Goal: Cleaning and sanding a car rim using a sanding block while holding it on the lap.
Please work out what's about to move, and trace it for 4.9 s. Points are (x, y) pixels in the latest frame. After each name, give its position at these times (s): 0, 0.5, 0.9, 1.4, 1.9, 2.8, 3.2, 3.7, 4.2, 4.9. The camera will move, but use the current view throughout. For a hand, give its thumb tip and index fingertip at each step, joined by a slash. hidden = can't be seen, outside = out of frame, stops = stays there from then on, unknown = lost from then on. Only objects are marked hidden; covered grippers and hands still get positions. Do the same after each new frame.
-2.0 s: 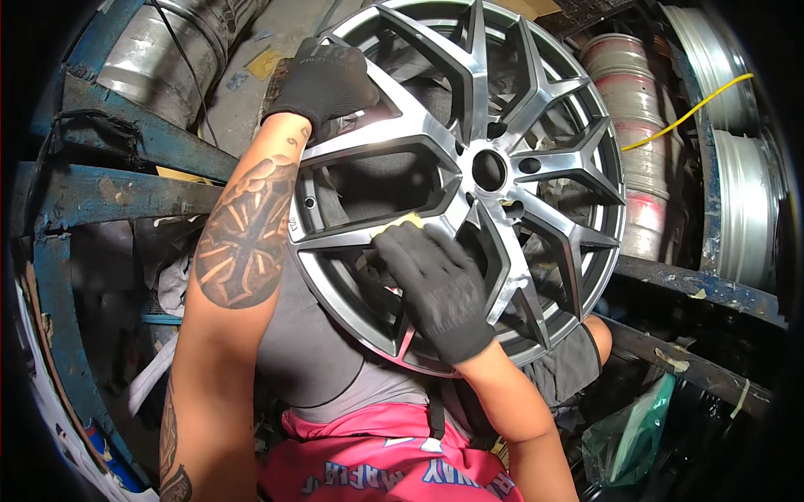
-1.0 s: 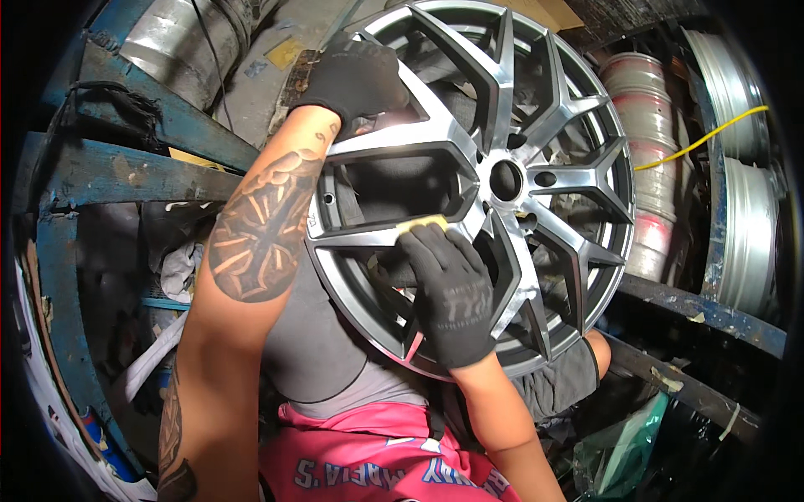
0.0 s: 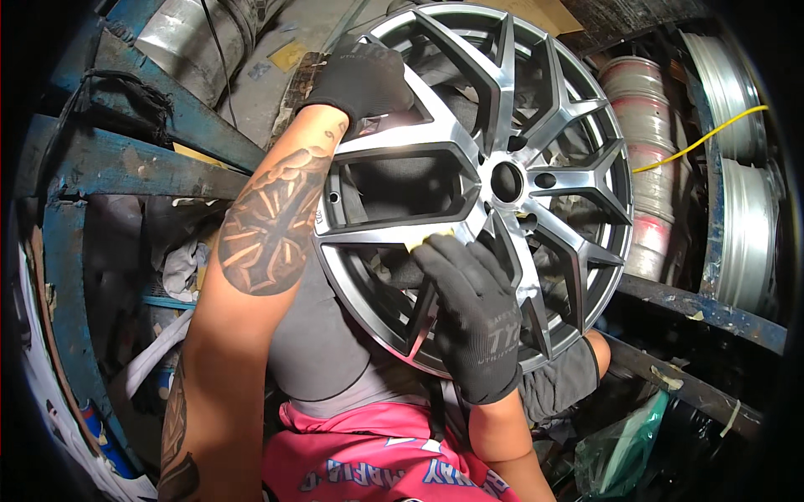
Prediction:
yellow sandpaper pad: (428, 238) (415, 252) (411, 219) (410, 226) (405, 230) (426, 255) (415, 222) (492, 264) (509, 247) (463, 246)
left hand: (392, 92)/(380, 72) (398, 96)/(383, 76) (394, 91)/(378, 75) (394, 96)/(380, 75) (389, 91)/(369, 75) (388, 90)/(368, 78) (386, 95)/(364, 82) (385, 101)/(367, 81) (369, 96)/(348, 92) (369, 95)/(352, 91)
right hand: (432, 297)/(420, 252) (428, 295)/(411, 257) (410, 277)/(398, 231) (406, 281)/(397, 238) (402, 285)/(393, 248) (426, 319)/(412, 276) (415, 273)/(408, 237) (498, 319)/(495, 274) (502, 260)/(497, 243) (459, 278)/(471, 249)

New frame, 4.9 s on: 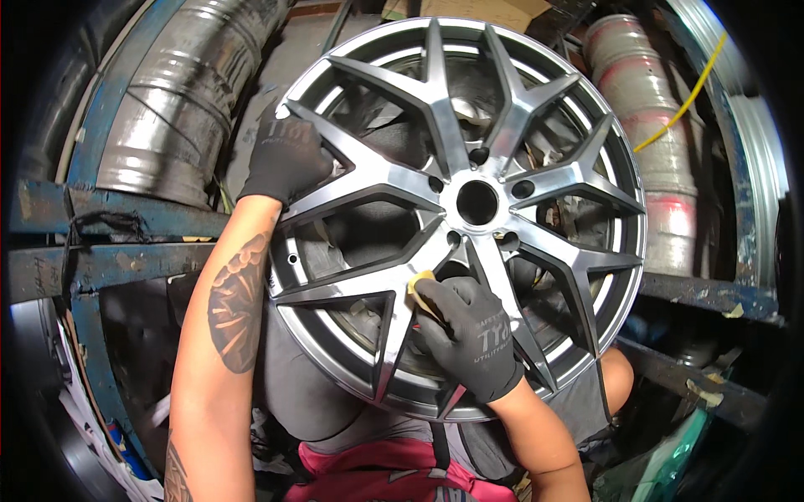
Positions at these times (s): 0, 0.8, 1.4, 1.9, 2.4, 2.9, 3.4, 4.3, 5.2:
yellow sandpaper pad: (421, 286) (419, 272) (412, 277) (413, 288) (434, 261) (432, 301) (394, 298) (402, 301) (404, 291)
left hand: (321, 151)/(308, 150) (337, 147)/(324, 142) (331, 153)/(318, 144) (329, 148)/(313, 137) (314, 145)/(298, 141) (301, 152)/(282, 155) (321, 154)/(308, 151) (338, 151)/(328, 141) (339, 147)/(332, 142)
right hand: (424, 319)/(426, 289) (441, 312)/(419, 272) (438, 306)/(414, 277) (435, 323)/(425, 286) (446, 298)/(439, 259) (423, 327)/(447, 314) (419, 325)/(400, 289) (434, 340)/(404, 289) (434, 326)/(404, 277)

